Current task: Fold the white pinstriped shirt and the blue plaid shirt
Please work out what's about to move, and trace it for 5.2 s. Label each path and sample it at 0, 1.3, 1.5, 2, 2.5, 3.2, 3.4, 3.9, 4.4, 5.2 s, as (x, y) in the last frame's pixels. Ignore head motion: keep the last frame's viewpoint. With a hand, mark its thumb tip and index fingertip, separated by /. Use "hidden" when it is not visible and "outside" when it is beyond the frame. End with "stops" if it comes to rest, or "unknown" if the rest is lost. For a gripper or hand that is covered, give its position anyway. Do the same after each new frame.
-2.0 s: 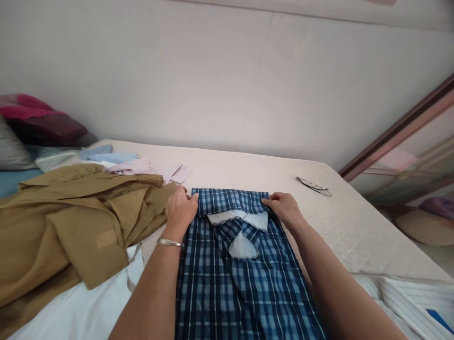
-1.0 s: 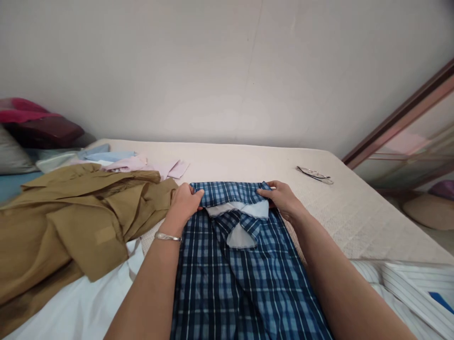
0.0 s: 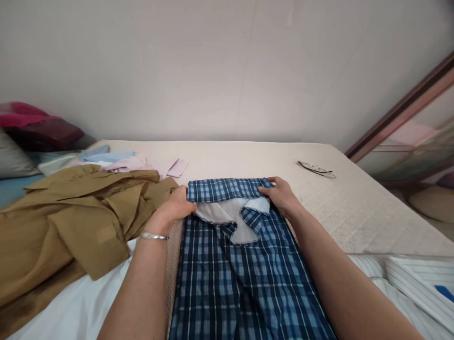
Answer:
left hand: (192, 207)/(193, 197) (194, 184)/(190, 177) (200, 185)/(198, 176) (198, 185)/(198, 181) (196, 217)/(197, 212) (185, 210)/(184, 214) (187, 191)/(185, 195) (216, 198)/(219, 191) (211, 198)/(216, 192) (187, 185)/(186, 186)
right hand: (258, 187)/(262, 180) (264, 177)/(264, 175) (264, 180)/(262, 174) (257, 189)/(265, 183) (274, 212)/(273, 214) (242, 228)/(244, 232) (243, 215)/(248, 219) (278, 203)/(283, 206) (277, 204)/(289, 209) (221, 211)/(221, 187)

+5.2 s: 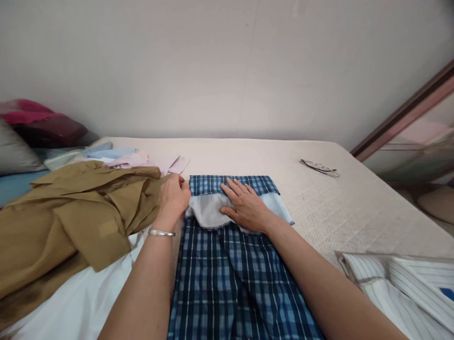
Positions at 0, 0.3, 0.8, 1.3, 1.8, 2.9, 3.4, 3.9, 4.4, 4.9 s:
blue plaid shirt: (237, 266) (237, 266) (238, 266) (236, 267) (242, 267) (240, 281) (242, 336) outside outside outside
left hand: (187, 182)/(186, 183) (190, 185)/(188, 181) (198, 188)/(187, 190) (193, 179)/(190, 178) unknown

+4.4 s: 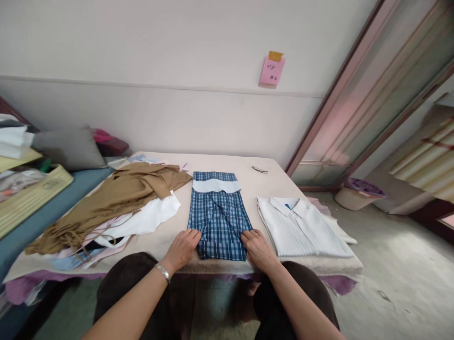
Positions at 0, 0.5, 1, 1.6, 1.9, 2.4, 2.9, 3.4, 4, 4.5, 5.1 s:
blue plaid shirt: (219, 213) (218, 229) (215, 210) (215, 213) (215, 213) (215, 214) (215, 215) (216, 216) (216, 215) (215, 212) (217, 216)
left hand: (193, 242)/(201, 238) (185, 259)/(192, 261) (191, 188)/(192, 192) (195, 193)/(194, 188) (202, 186)/(201, 188) (190, 188)/(190, 189) (191, 197)/(189, 198) (192, 195)/(190, 196) (189, 192)/(189, 193) (210, 196)/(207, 189) (208, 198)/(203, 190)
right hand: (248, 245)/(242, 243) (253, 263)/(247, 262) (235, 192)/(236, 197) (233, 191)/(235, 187) (228, 188)/(227, 183) (234, 186)/(234, 183) (239, 194)/(239, 193) (236, 195)/(235, 193) (237, 194)/(235, 195) (218, 197)/(223, 187) (222, 202)/(228, 191)

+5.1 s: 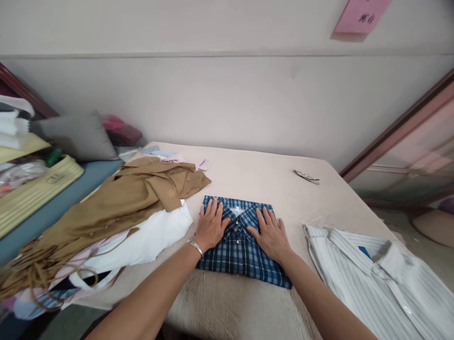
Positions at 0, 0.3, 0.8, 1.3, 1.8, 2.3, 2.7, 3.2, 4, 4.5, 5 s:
blue plaid shirt: (240, 242) (237, 236) (237, 238) (235, 235) (238, 239) (238, 239) (237, 236) (241, 248) (392, 296) (404, 306) (390, 302)
left hand: (229, 217)/(222, 202) (231, 232)/(222, 213) (227, 238)/(220, 218) (221, 252)/(221, 235) (201, 221)/(200, 227) (200, 224)/(198, 231) (206, 224)/(201, 228) unknown
right hand: (249, 223)/(258, 208) (241, 236)/(251, 216) (243, 244)/(252, 225) (237, 255)/(246, 232) (273, 231)/(277, 236) (279, 234)/(279, 237) (271, 233)/(275, 237) (288, 233)/(286, 232) outside/(453, 296) outside (391, 255)/(410, 249)

